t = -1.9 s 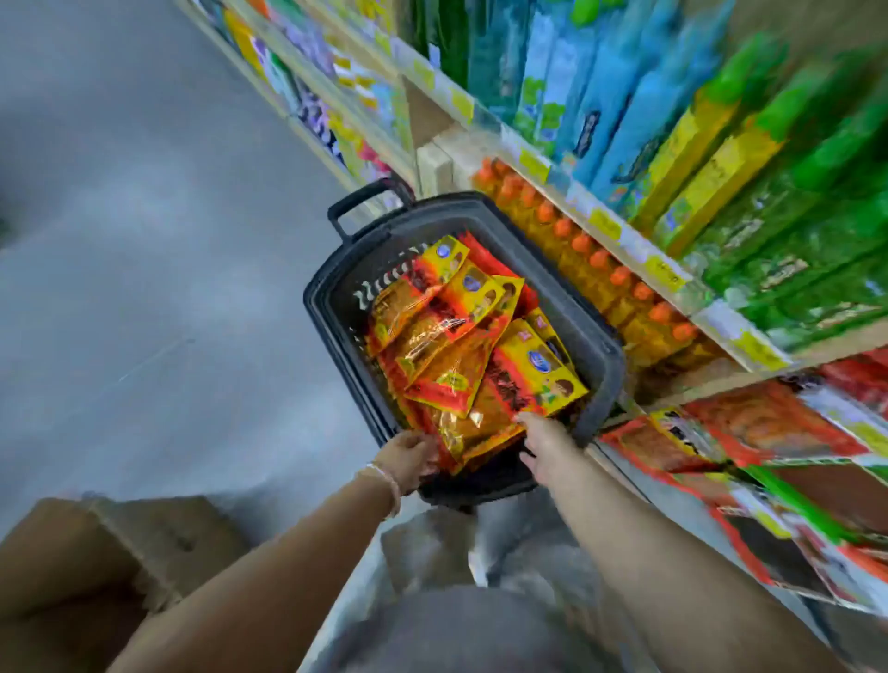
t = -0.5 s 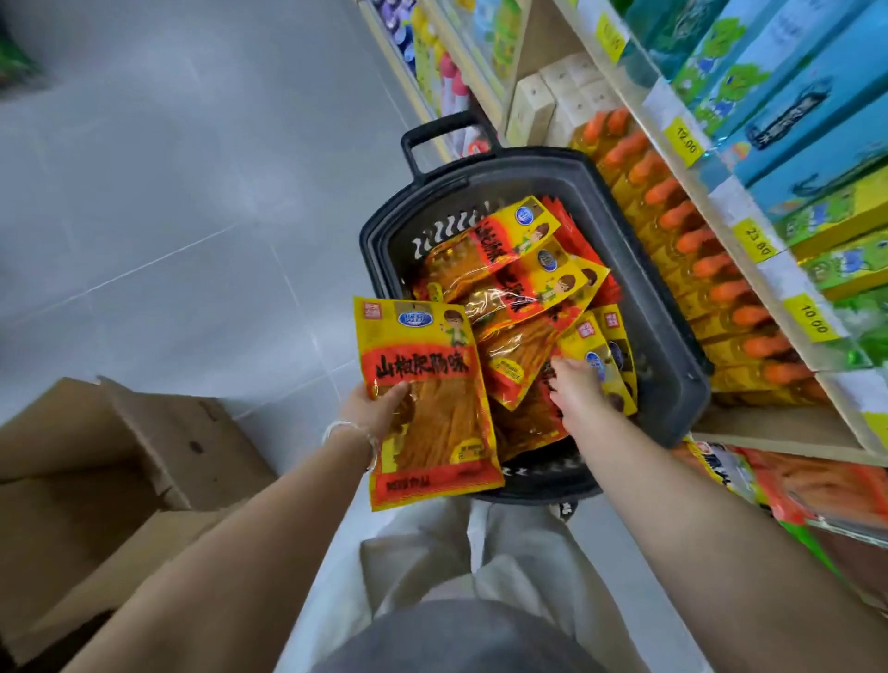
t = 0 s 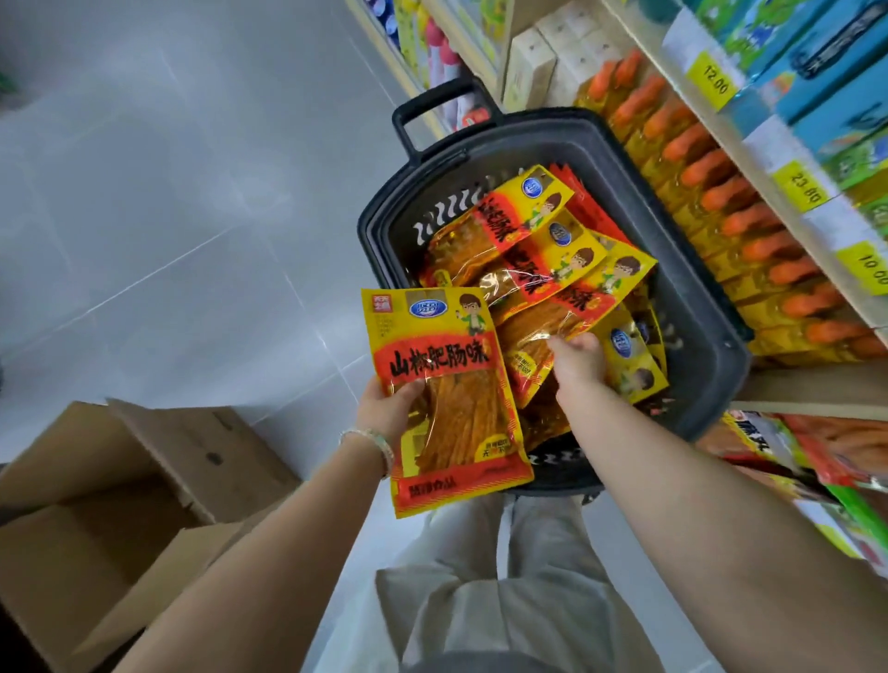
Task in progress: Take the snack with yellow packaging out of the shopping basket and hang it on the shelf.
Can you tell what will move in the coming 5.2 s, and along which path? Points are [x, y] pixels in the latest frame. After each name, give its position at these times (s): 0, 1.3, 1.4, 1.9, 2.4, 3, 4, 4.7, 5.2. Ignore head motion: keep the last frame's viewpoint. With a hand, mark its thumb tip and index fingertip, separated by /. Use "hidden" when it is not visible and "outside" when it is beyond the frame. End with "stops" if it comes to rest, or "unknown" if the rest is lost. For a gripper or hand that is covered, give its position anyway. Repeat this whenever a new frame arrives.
yellow snack packet: [445, 397] outside outside hidden hidden hidden hidden hidden hidden
yellow snack packet: [562, 319] outside outside hidden hidden hidden hidden hidden hidden
left hand: [419, 380]/[411, 377] outside outside unknown
right hand: [551, 336]/[564, 347] outside outside unknown

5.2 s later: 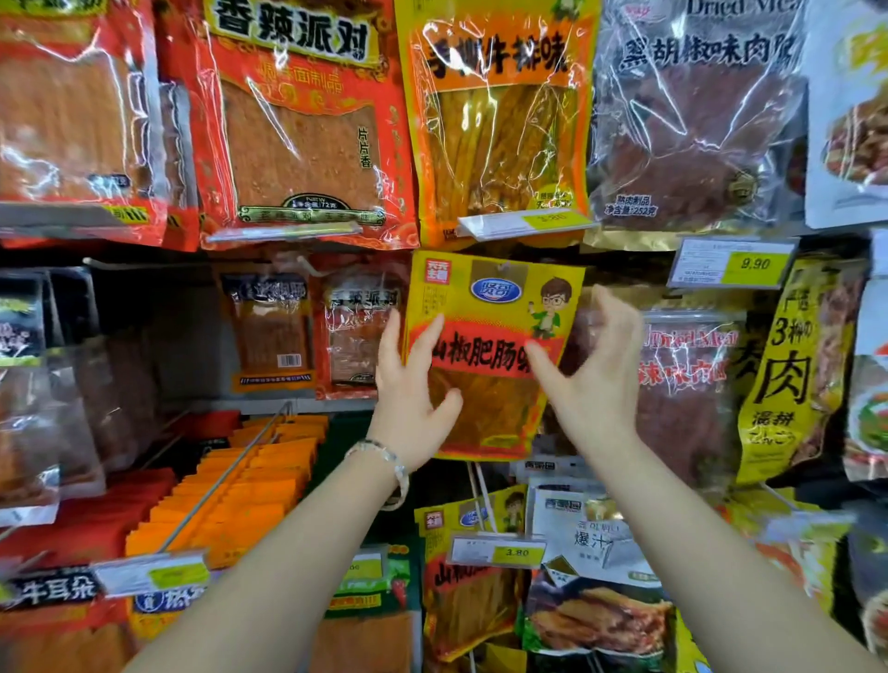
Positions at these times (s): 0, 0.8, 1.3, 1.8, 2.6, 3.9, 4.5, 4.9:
yellow snack packet: [486, 357] [461, 342] [426, 358] stops
left hand: [458, 383]/[446, 310] [435, 385]/[428, 335] outside unknown
right hand: [534, 342]/[594, 289] [476, 366]/[485, 341] outside unknown

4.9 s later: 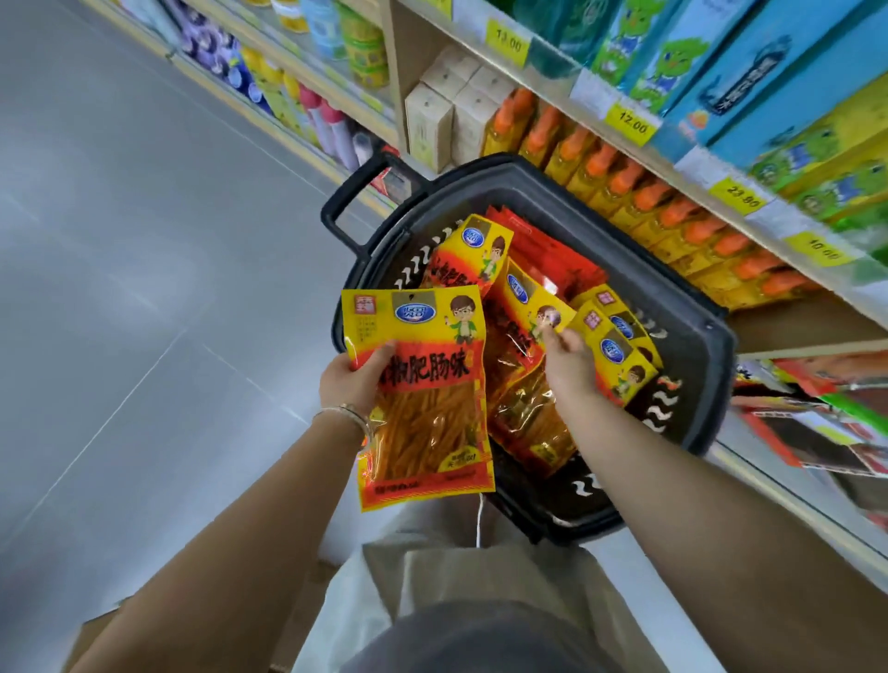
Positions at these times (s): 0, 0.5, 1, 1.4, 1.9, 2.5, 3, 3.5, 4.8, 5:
yellow snack packet: [420, 395] [623, 415] outside outside hidden hidden hidden hidden hidden hidden
yellow snack packet: [519, 327] [791, 489] outside outside hidden hidden hidden hidden hidden hidden
left hand: [394, 342]/[388, 355] [609, 380]/[607, 383] outside outside unknown
right hand: [546, 323]/[549, 335] [854, 500]/[849, 543] outside unknown

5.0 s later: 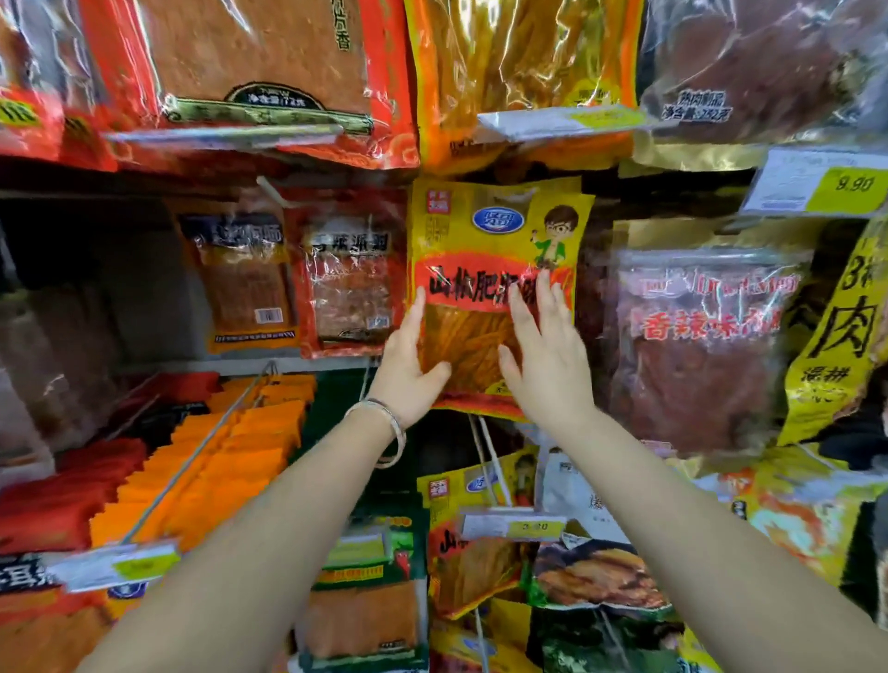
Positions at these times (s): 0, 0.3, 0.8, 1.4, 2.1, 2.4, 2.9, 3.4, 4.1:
yellow snack packet: [488, 298] [472, 283] [444, 304] stops
left hand: [447, 361]/[420, 285] [444, 343]/[418, 275] [407, 405]/[418, 391] unknown
right hand: [506, 344]/[515, 283] [498, 323]/[501, 268] [496, 396]/[489, 383] outside outside outside outside outside outside

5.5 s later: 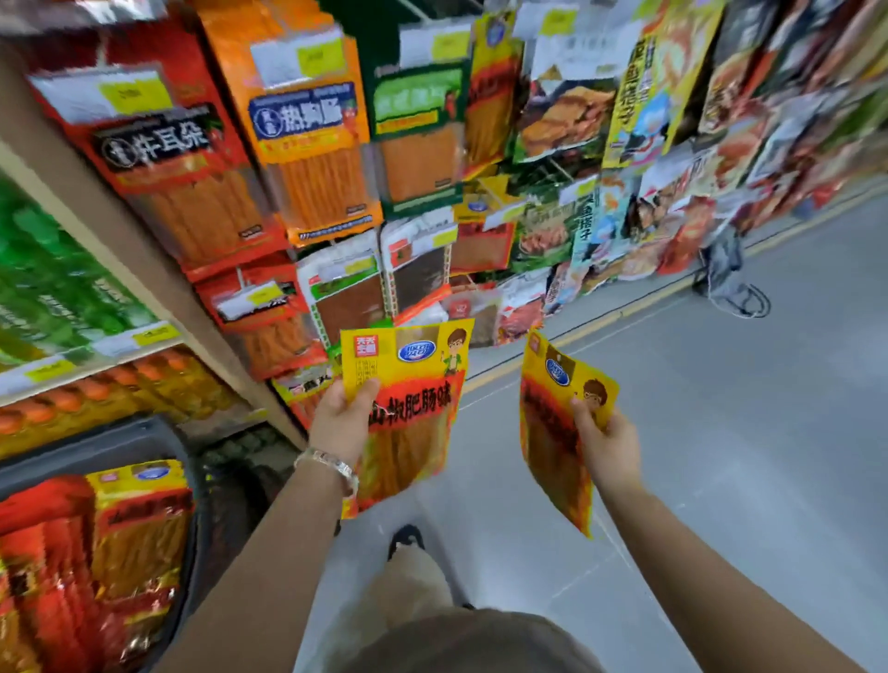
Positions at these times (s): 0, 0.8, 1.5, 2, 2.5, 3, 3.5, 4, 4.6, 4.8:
yellow snack packet: [402, 412] outside outside outside outside outside outside outside outside outside
yellow snack packet: [561, 427] outside outside outside outside hidden hidden hidden hidden hidden
left hand: [373, 372]/[378, 373] outside outside outside outside outside outside outside outside [483, 206]/[492, 201]
right hand: [571, 397]/[560, 413] outside outside outside outside outside outside outside outside [544, 189]/[538, 181]

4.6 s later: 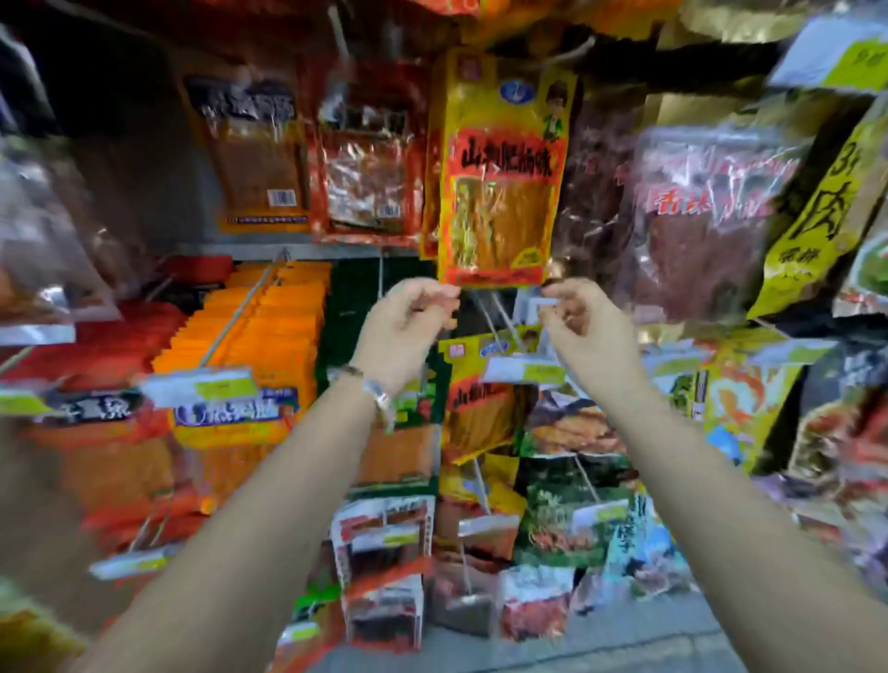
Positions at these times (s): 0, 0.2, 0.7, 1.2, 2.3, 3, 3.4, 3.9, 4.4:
left hand: [441, 305]/[458, 296] [403, 568]/[416, 567] outside outside outside outside outside outside outside
right hand: [540, 310]/[538, 294] [504, 561]/[499, 544] outside outside outside outside outside outside outside

